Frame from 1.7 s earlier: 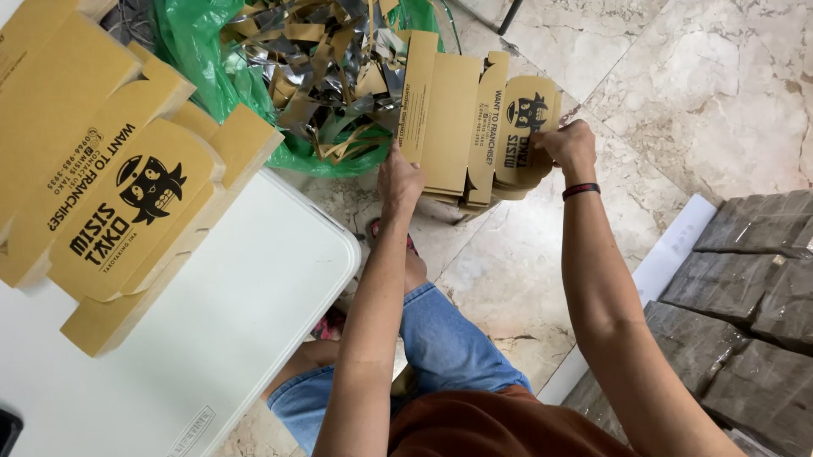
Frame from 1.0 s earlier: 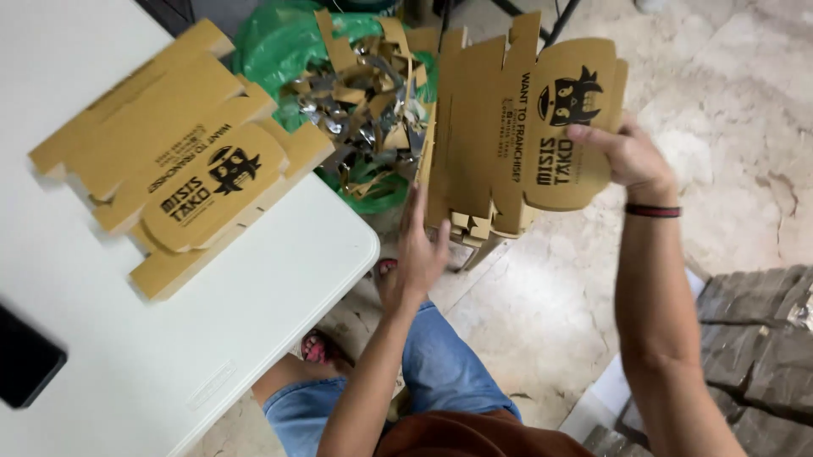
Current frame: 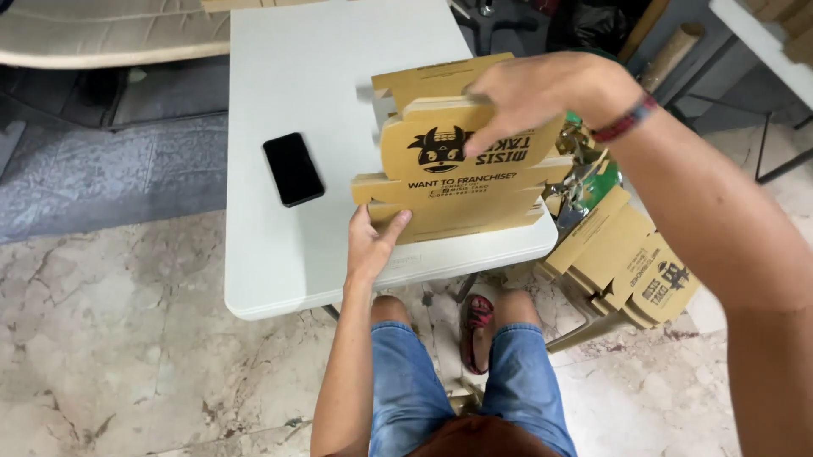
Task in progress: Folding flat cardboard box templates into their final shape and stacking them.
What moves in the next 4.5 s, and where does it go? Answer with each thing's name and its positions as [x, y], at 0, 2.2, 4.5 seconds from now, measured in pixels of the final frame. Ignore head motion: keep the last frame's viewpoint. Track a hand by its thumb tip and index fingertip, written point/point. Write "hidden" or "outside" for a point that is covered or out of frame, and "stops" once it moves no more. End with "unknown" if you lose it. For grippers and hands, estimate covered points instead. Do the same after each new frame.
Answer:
thick bunch of flat cardboard box templates: [460, 171] [479, 176] [455, 171]

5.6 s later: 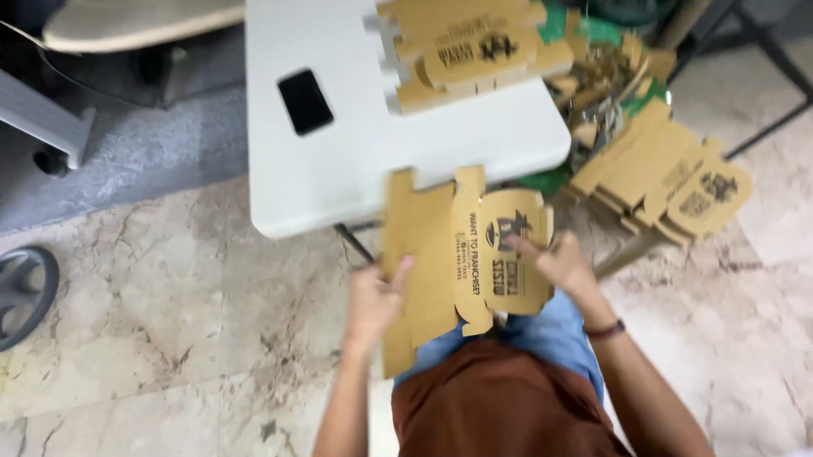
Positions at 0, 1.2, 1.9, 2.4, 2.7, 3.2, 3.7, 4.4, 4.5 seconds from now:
thick bunch of flat cardboard box templates: [460, 264] [451, 311] [451, 301] [448, 298] [451, 305] [456, 303] [454, 307] [457, 298] [456, 298]
left hand: [406, 257]/[401, 273] [429, 236]/[423, 272] [408, 239]/[403, 274] [378, 252]/[385, 289] [371, 257]/[384, 294] [374, 258]/[387, 296] [376, 265]/[386, 303] [378, 263]/[380, 300] [377, 263]/[379, 299]
right hand: [495, 241]/[523, 261] [440, 282]/[474, 284] [442, 278]/[469, 268] [513, 310]/[493, 296] [509, 312]/[494, 307] [510, 309]/[497, 305] [510, 309]/[500, 306] [519, 310]/[491, 288] [514, 319]/[490, 290]

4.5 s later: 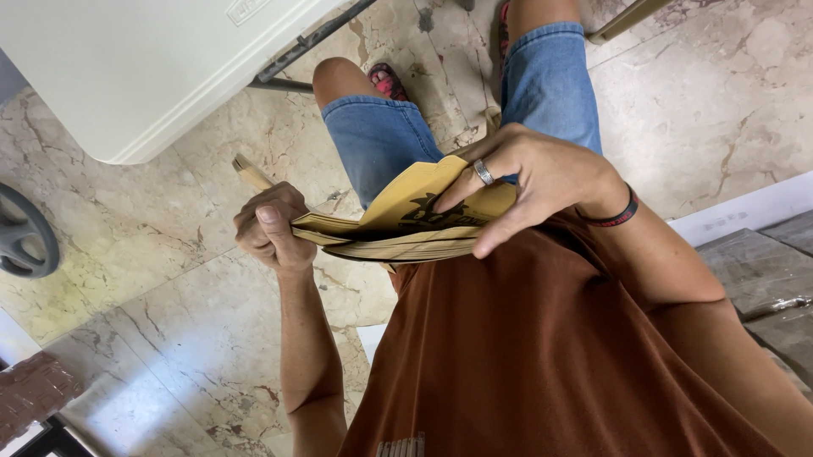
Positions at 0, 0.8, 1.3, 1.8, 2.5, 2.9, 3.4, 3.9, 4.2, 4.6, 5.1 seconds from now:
right hand: [478, 249]/[438, 209] [456, 197]/[420, 181] [464, 248]/[434, 212] [464, 234]/[429, 201] [446, 205]/[416, 202] [452, 253]/[419, 205] [460, 242]/[424, 202] [459, 240]/[425, 200] [461, 243]/[425, 202] [460, 254]/[431, 217] [450, 242]/[427, 216]

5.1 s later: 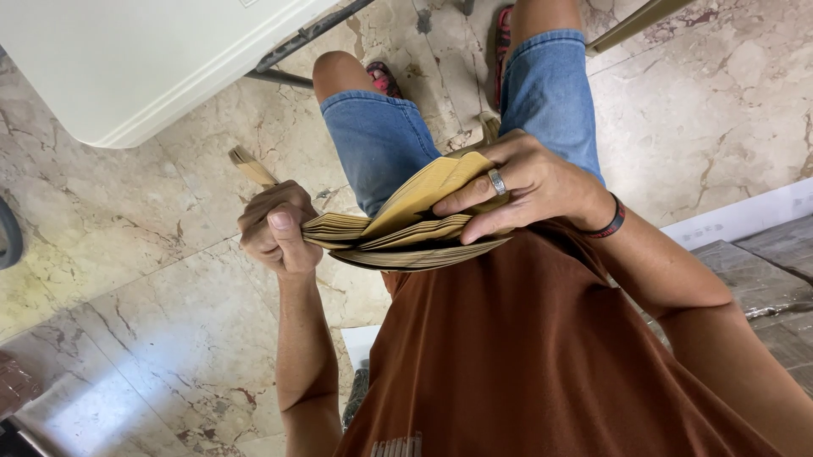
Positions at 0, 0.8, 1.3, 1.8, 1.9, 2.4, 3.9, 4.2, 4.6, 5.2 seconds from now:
thick bunch of flat cardboard box templates: [391, 223] [375, 197] [355, 211] [361, 209] [361, 212] [357, 213] [362, 203] [357, 198] [381, 175] [363, 182]
bunch of flat cardboard box templates: hidden hidden hidden hidden hidden hidden hidden hidden [361, 246] [330, 393]
left hand: [275, 214]/[307, 238] [283, 150]/[294, 200] [260, 197]/[276, 232] [259, 202]/[275, 238] [259, 203]/[274, 239] [265, 200]/[280, 234] [275, 177]/[293, 216] [322, 129]/[327, 148] [355, 151]/[327, 108] [304, 174]/[308, 128]
right hand: [462, 241]/[440, 214] [450, 218]/[423, 154] [440, 228]/[404, 177] [443, 228]/[406, 181] [432, 199]/[411, 164] [440, 254]/[401, 190] [423, 174]/[410, 155] [434, 181]/[446, 161] [419, 211]/[416, 200] [470, 323]/[428, 317]

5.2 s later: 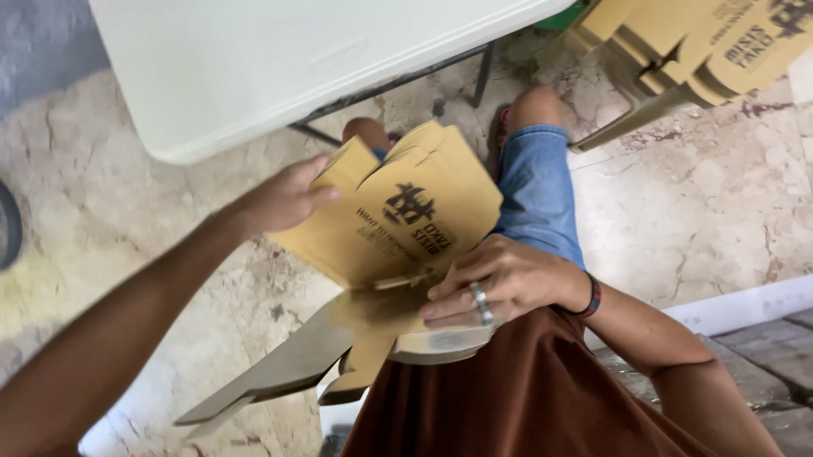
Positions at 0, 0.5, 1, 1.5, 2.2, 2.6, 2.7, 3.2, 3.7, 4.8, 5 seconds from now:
thick bunch of flat cardboard box templates: [379, 218] [375, 221] [389, 235] [403, 238] [435, 228] [473, 215] [475, 212] outside outside outside outside
bunch of flat cardboard box templates: [349, 345] [790, 51] [721, 14] [705, 12] stops
left hand: [332, 204]/[341, 169] [352, 194]/[345, 185] [378, 197]/[367, 164] [390, 212]/[410, 171] [375, 244]/[373, 216] [427, 228]/[423, 189] [433, 240]/[411, 185] [433, 106]/[408, 51] outside outside outside
right hand: [464, 318]/[429, 315] outside [800, 34]/[804, 46] [444, 203]/[416, 132] [459, 218]/[483, 191] [470, 201]/[472, 160] [481, 197]/[469, 172] outside outside outside outside

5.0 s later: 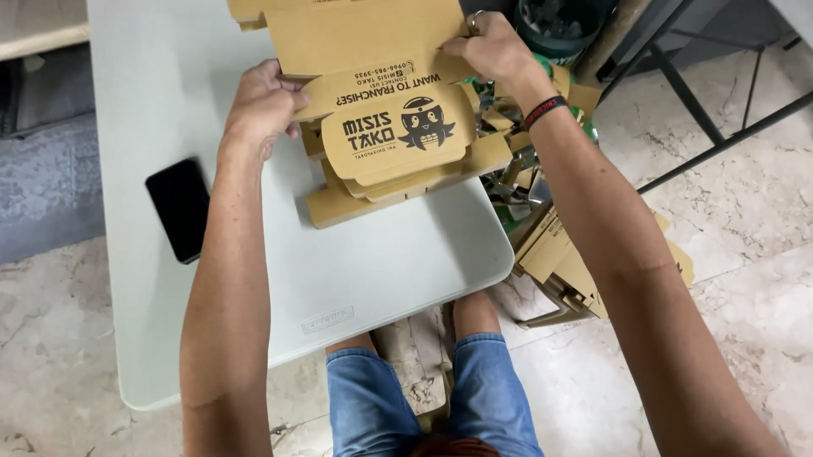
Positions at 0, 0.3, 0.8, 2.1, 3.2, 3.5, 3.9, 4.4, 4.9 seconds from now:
thick bunch of flat cardboard box templates: [375, 76] [384, 109] [386, 115] [382, 101] [357, 107] stops
bunch of flat cardboard box templates: [572, 254] [572, 254] [572, 254] [572, 254] [607, 249] [612, 243] [612, 244] [620, 244] [727, 235]
left hand: [301, 103]/[306, 74] [324, 126]/[316, 114] [326, 159]/[316, 145] [319, 168]/[316, 153] [559, 245]/[539, 222] [567, 244]/[542, 216] [572, 245]/[543, 217] [565, 244]/[537, 215] [625, 260]/[612, 211]
right hand: [447, 46]/[451, 40] [439, 80]/[458, 69] [479, 112]/[478, 86] [483, 113]/[477, 97] [648, 284]/[655, 294] [651, 281]/[661, 292] [651, 281]/[666, 293] [670, 255]/[657, 263] [768, 275]/[766, 264]

